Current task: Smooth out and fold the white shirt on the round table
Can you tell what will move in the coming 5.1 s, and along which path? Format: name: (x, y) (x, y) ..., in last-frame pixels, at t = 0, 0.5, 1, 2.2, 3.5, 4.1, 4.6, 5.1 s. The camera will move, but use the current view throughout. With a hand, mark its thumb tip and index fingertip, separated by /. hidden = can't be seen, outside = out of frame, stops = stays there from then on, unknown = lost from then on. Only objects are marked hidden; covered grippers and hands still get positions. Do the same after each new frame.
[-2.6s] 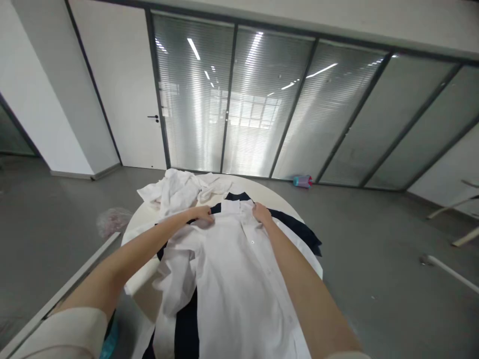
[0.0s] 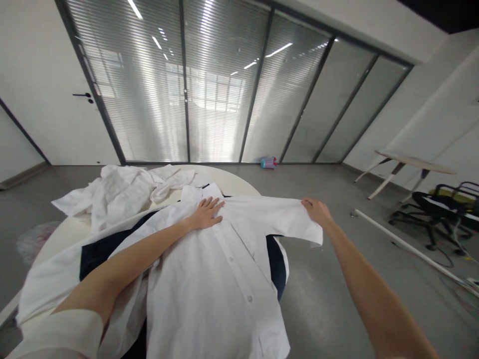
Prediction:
white button-up shirt: (217, 274) (218, 271) (216, 268) (210, 280) (213, 276) (209, 272) (210, 264) (209, 262)
left hand: (221, 218)/(224, 203) (221, 193)/(223, 192) (203, 195)/(206, 189) outside outside/(5, 316) outside outside (16, 272)/(10, 275)
right hand: (302, 205)/(299, 207) (244, 208)/(245, 200) (239, 213)/(242, 203) (143, 245)/(143, 244) (151, 241)/(151, 240) (154, 215)/(150, 212) (164, 199)/(165, 198) (181, 191)/(181, 188)

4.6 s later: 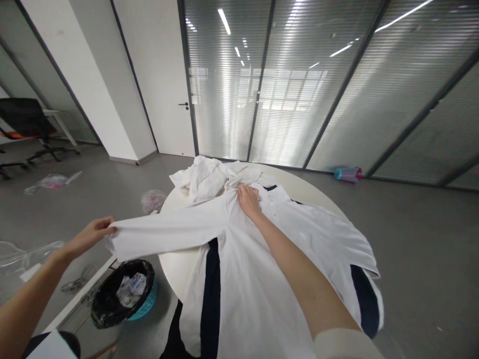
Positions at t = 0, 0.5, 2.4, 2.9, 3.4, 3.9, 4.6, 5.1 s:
white button-up shirt: (273, 264) (270, 264) (270, 272) (260, 275) (265, 278) (265, 261) (268, 280) (263, 263)
left hand: (119, 226)/(113, 231) (157, 214)/(154, 215) outside outside unknown
right hand: (238, 191)/(237, 190) (252, 187)/(252, 184) outside outside outside outside/(367, 348) outside (327, 247)/(323, 235)

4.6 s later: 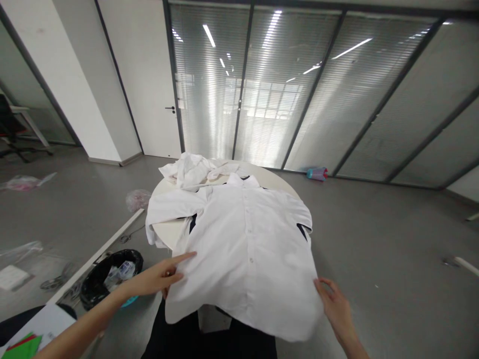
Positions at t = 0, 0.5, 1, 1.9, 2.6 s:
white button-up shirt: (243, 249) (240, 238) stops
off-white button-up shirt: (192, 172) (192, 172) (192, 172) (192, 166) (210, 157)
left hand: (186, 270)/(191, 249) (217, 206)/(220, 201) (207, 208)/(211, 198) (213, 170)/(211, 165) (216, 168)/(217, 170)
right hand: (314, 282)/(313, 282) (275, 208)/(275, 202) (265, 206)/(270, 200) (253, 194)/(256, 188) (256, 186)/(257, 184)

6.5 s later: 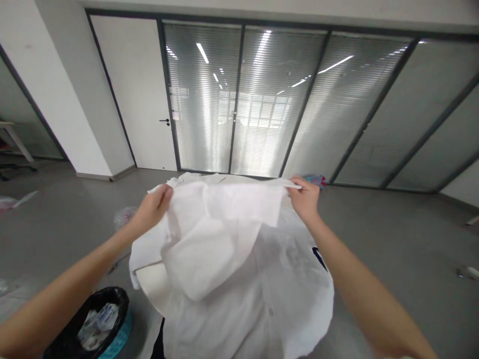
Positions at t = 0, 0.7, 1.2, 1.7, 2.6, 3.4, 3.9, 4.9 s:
off-white button-up shirt: (217, 229) (251, 185) (242, 278) (240, 274) (243, 263) (253, 256) (254, 256) (258, 255)
left hand: (174, 192)/(173, 199) (159, 105)/(153, 110) (218, 214)/(213, 216) (230, 215)/(225, 217) (245, 203)/(246, 198) (249, 213)/(250, 204) (249, 213)/(250, 204) (252, 207)/(250, 198)

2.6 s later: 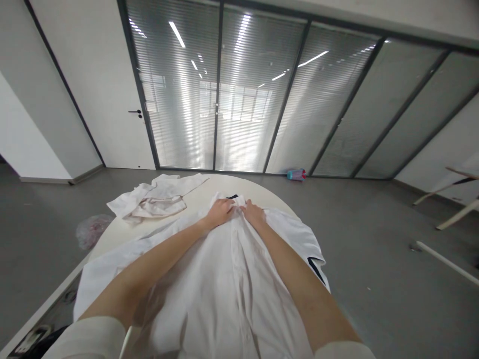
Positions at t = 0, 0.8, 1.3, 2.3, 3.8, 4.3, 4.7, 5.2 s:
off-white button-up shirt: (232, 289) (242, 287) (243, 290) (248, 289) (261, 281) (249, 289) (243, 284) (235, 276)
left hand: (231, 209)/(232, 203) (236, 221)/(237, 210) (236, 221)/(237, 210) (239, 213)/(237, 203) (243, 207)/(245, 204) (251, 207)/(251, 207) (271, 216)/(267, 215) (259, 214)/(261, 209)
right hand: (241, 206)/(248, 205) (296, 253)/(288, 245) (318, 244)/(312, 247) (328, 225)/(334, 229) (396, 183)/(414, 185) (364, 279)/(376, 295) unknown

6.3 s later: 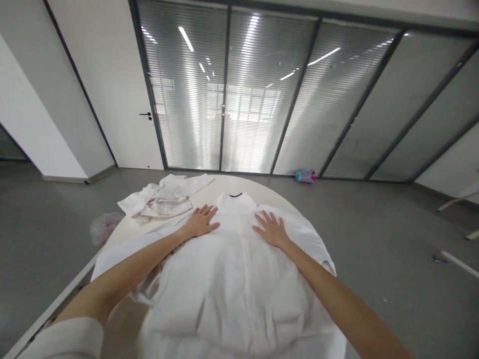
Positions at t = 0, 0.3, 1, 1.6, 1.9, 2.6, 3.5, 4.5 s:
off-white button-up shirt: (236, 279) (236, 279) (236, 279) (247, 279) (245, 289) (257, 356) (237, 332) (243, 293)
left hand: (218, 225)/(217, 210) (204, 221)/(202, 224) (170, 342)/(164, 296) (189, 334)/(198, 312) (114, 338)/(165, 342) outside outside/(126, 356) (113, 210)/(117, 210)
right hand: (255, 226)/(257, 217) (272, 224)/(271, 224) (332, 329)/(330, 304) (341, 308)/(338, 305) unknown

